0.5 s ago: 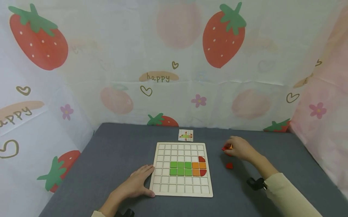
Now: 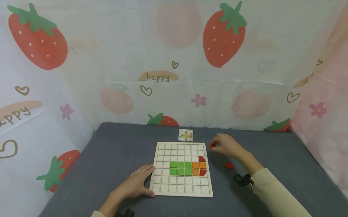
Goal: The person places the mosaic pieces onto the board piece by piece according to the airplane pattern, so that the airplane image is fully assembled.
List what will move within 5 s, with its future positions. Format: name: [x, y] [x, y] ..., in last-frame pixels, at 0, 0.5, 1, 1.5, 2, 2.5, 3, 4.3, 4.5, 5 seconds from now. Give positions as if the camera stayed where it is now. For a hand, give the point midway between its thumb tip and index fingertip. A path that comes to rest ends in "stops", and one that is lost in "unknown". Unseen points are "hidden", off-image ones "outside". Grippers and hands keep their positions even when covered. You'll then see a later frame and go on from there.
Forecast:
red quarter-circle tile: [212, 146] [196, 148] [182, 153] [173, 158] [168, 162] [166, 164] stops
right hand: [206, 145] [193, 148] [179, 153] [170, 156] [165, 160] [164, 161] [165, 162] [218, 147] [223, 149] [227, 152]

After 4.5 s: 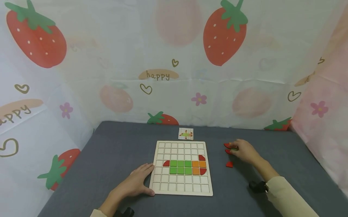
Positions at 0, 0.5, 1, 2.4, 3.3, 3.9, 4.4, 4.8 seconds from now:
green square tile: hidden [236, 152] [236, 153] [213, 155] [191, 159] [175, 164] [166, 168] [165, 170]
right hand: [223, 148] [227, 151] [228, 152] [207, 153] [187, 156] [170, 162] [164, 165] [163, 167]

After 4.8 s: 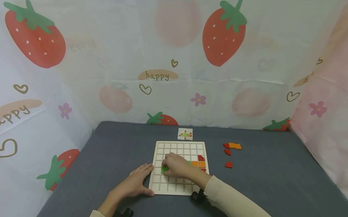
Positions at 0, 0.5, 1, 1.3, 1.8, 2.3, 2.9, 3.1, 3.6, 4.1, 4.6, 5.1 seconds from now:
red quarter-circle tile: [229, 165] [229, 165] [229, 165] [229, 165] [229, 165] [229, 165] [229, 165] [227, 165] [228, 164] [224, 163] [219, 161] [215, 159]
right hand: [163, 167] [165, 164] [177, 160] [188, 156] [204, 154] [215, 156] [221, 161] [221, 162] [222, 163] [219, 161] [213, 158] [209, 157]

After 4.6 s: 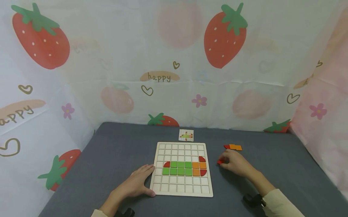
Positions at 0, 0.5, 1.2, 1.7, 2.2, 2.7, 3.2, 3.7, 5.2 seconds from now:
red quarter-circle tile: [220, 162] [216, 160] [209, 159] [199, 158] [186, 159] [174, 161] [162, 166] [158, 170] [159, 171]
right hand: [214, 159] [210, 158] [203, 157] [194, 156] [182, 157] [171, 159] [160, 164] [157, 167] [181, 153]

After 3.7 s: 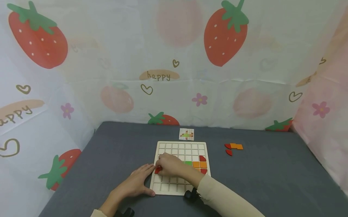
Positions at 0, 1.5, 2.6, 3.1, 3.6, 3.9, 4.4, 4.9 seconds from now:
orange square tile: [240, 146] [240, 146] hidden [239, 146] [239, 146] [239, 147] [236, 145] [229, 146]
right hand: [157, 167] [181, 152] [225, 140] [231, 144] [232, 146] [232, 146] [230, 144] [223, 145]

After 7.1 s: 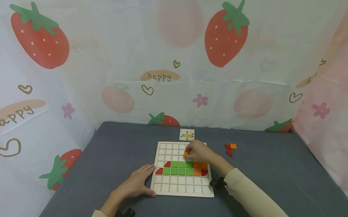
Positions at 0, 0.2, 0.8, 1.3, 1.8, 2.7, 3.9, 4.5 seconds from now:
right hand: [183, 152] [180, 154] [178, 155] [179, 155] [191, 148] [222, 150] stops

